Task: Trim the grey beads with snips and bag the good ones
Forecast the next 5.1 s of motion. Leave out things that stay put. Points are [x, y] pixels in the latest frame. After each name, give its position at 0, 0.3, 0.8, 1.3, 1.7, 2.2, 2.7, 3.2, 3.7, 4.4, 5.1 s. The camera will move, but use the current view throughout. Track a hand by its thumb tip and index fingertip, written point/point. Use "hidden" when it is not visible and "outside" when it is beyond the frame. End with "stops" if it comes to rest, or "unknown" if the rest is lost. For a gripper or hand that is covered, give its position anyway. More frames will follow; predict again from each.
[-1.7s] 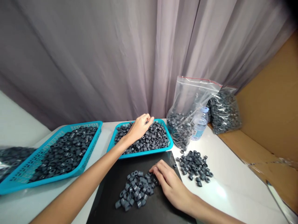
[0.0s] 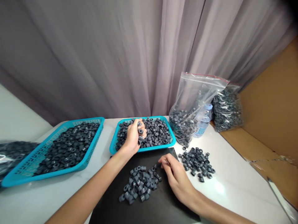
handful of grey beads: [141, 131] [139, 158] [153, 172] [154, 172] [154, 170] [156, 172] [157, 168] [154, 170] [153, 170] [153, 172] [152, 170]
small metal snips: [166, 163] [165, 167] [168, 182] [165, 186] [161, 181] [163, 197] [160, 191] [172, 159] [175, 152] [176, 153] [180, 147]
grey bead: hidden hidden hidden hidden hidden hidden hidden [159, 158] [161, 151] [162, 156] [160, 155]
left hand: [145, 119]/[138, 129] [147, 138]/[138, 153] [157, 150]/[151, 164] [160, 152]/[156, 168] [157, 154]/[157, 163] [156, 160]/[160, 163] [157, 157]/[163, 159] [159, 153]/[160, 161] [159, 151]/[162, 160] [163, 151]/[163, 162] [158, 151]/[166, 158]
right hand: [164, 161]/[161, 166] [160, 166]/[159, 162] [157, 190]/[159, 175] [159, 183]/[154, 174] [163, 175]/[154, 169] [161, 193]/[157, 182] [161, 187]/[155, 174] [162, 160]/[160, 157] [166, 153]/[168, 154] [165, 156]/[167, 160] [171, 149]/[173, 154]

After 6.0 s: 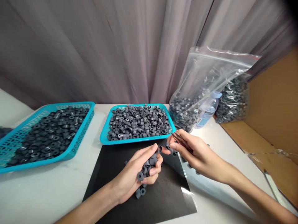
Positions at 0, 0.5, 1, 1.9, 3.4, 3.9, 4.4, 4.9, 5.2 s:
handful of grey beads: [147, 167] [149, 168] [150, 170] [151, 169] [148, 165] [143, 161] [144, 172] [144, 171] [142, 169]
small metal snips: [181, 141] [178, 145] [179, 149] [175, 148] [174, 147] [199, 115] [209, 49] [195, 83] [185, 107]
grey bead: [160, 149] [161, 150] [162, 153] [163, 155] [159, 152] [190, 111] hidden hidden hidden
grey bead: hidden hidden hidden hidden hidden [154, 148] [159, 154] [160, 151] [156, 150]
left hand: [157, 146]/[166, 154] [160, 146]/[161, 159] [160, 149]/[164, 160] [160, 149]/[166, 160] [158, 147]/[161, 155] [153, 143]/[159, 150] [158, 149]/[168, 157] [157, 148]/[169, 157] [152, 144]/[162, 157]
right hand: [174, 145]/[177, 150] [171, 151]/[164, 148] [171, 156]/[162, 150] [166, 160]/[160, 143] [161, 156]/[165, 157] [185, 116]/[190, 121] [213, 41]/[224, 56] outside/[241, 2] [176, 151]/[170, 130]

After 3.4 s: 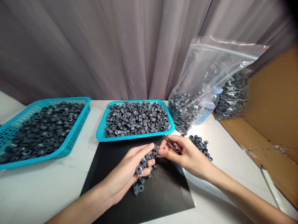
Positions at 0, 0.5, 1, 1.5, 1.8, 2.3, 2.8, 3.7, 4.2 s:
handful of grey beads: [145, 162] [140, 159] [141, 170] [141, 169] [139, 167] [141, 165] [143, 165] stops
small metal snips: [172, 144] [199, 110] [211, 39] [196, 77] [185, 102] [165, 151] [174, 157] [170, 155] [167, 148]
grey bead: [157, 149] [190, 106] hidden hidden hidden hidden hidden hidden hidden
grey bead: hidden [151, 145] [157, 151] [158, 148] [154, 147] [154, 145] [156, 146] [157, 145] [157, 144]
left hand: [156, 144]/[159, 152] [150, 140]/[157, 147] [156, 146]/[166, 154] [155, 145]/[167, 154] [149, 141]/[160, 154] [152, 142]/[152, 156] [154, 142]/[155, 157] [156, 142]/[153, 160] [155, 142]/[152, 158]
right hand: [159, 153]/[163, 154] [185, 112]/[189, 117] [216, 30]/[226, 49] outside [175, 148]/[169, 126] [172, 161]/[162, 138] [169, 158]/[168, 156] [173, 160]/[164, 153] [173, 159]/[163, 151]

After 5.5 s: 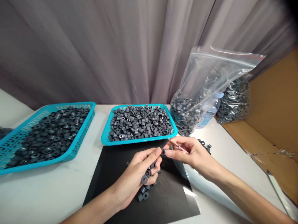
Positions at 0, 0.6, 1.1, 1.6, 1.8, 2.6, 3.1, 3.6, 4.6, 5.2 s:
handful of grey beads: [148, 173] [147, 173] [147, 171] [147, 173] [138, 158] [150, 177] [157, 184] [156, 182] [157, 180] [157, 180]
small metal snips: [177, 146] [177, 145] [226, 93] [214, 120] [210, 128] [200, 151] [182, 156] [197, 156] [198, 165] [198, 159]
grey bead: [164, 152] [162, 152] [203, 89] hidden hidden hidden hidden hidden hidden hidden
grey bead: [176, 155] [176, 155] [176, 155] [176, 155] [176, 155] [176, 155] [178, 157] [179, 159] [177, 166] [175, 166]
left hand: [162, 149]/[163, 163] [161, 149]/[161, 162] [157, 147]/[161, 159] [157, 149]/[158, 161] [148, 139]/[149, 148] [165, 155]/[161, 170] [173, 164]/[169, 178] [171, 159]/[173, 171] [174, 162]/[173, 172] [174, 162]/[175, 174]
right hand: [167, 154]/[166, 152] [166, 153]/[165, 153] [206, 94]/[203, 93] unknown

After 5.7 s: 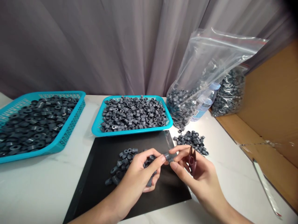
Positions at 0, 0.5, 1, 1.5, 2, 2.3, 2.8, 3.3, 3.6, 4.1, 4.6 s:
handful of grey beads: [149, 170] [150, 172] [151, 172] [149, 169] [149, 171] [150, 171] [149, 173] [149, 170] [147, 163] [148, 166] [150, 173]
small metal snips: [192, 159] [191, 156] [207, 135] [209, 133] [208, 136] [197, 144] [179, 151] [181, 150] [180, 151] stops
grey bead: [168, 157] [169, 154] [199, 138] hidden hidden hidden hidden hidden hidden hidden hidden
grey bead: hidden hidden hidden hidden hidden [184, 142] [166, 154] [166, 153] [166, 153] [168, 155] [167, 157]
left hand: [168, 154]/[163, 164] [170, 154]/[168, 164] [167, 153]/[171, 163] [164, 152]/[167, 161] [164, 153]/[167, 162] [164, 152]/[168, 162] [164, 152]/[164, 163] [164, 150]/[165, 161] [167, 150]/[164, 155] [167, 154]/[166, 159] [167, 152]/[164, 166]
right hand: [173, 163]/[175, 164] [174, 158]/[176, 159] [195, 140]/[201, 141] [200, 135]/[202, 137] [201, 136]/[201, 137] [187, 143]/[185, 144] [171, 156]/[166, 150] [171, 155]/[170, 151] [171, 156]/[170, 155] [172, 157]/[171, 156] [172, 158]/[169, 156]

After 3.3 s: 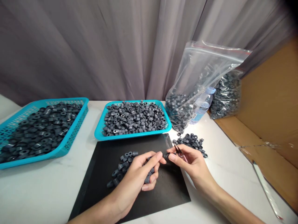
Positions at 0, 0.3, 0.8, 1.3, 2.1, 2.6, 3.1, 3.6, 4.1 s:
handful of grey beads: [149, 172] [147, 166] [148, 168] [150, 175] [150, 176] [138, 162] [137, 160] [138, 162] [142, 160]
small metal snips: [180, 153] [179, 154] [179, 155] [178, 155] [176, 153] [223, 19] [156, 152] [153, 166] [161, 150]
left hand: [163, 153]/[164, 164] [166, 153]/[164, 158] [166, 156]/[165, 162] [166, 155]/[164, 168] [160, 154]/[161, 168] [149, 146]/[150, 155] [144, 143]/[145, 152] [143, 141]/[147, 149] [146, 145]/[150, 147]
right hand: [170, 157]/[169, 154] [170, 158]/[169, 158] [171, 159]/[170, 159] [171, 160]/[168, 158] [170, 153]/[172, 160] [217, 27]/[218, 30] [152, 140]/[150, 134] [152, 167]/[146, 162] [152, 150]/[155, 154]

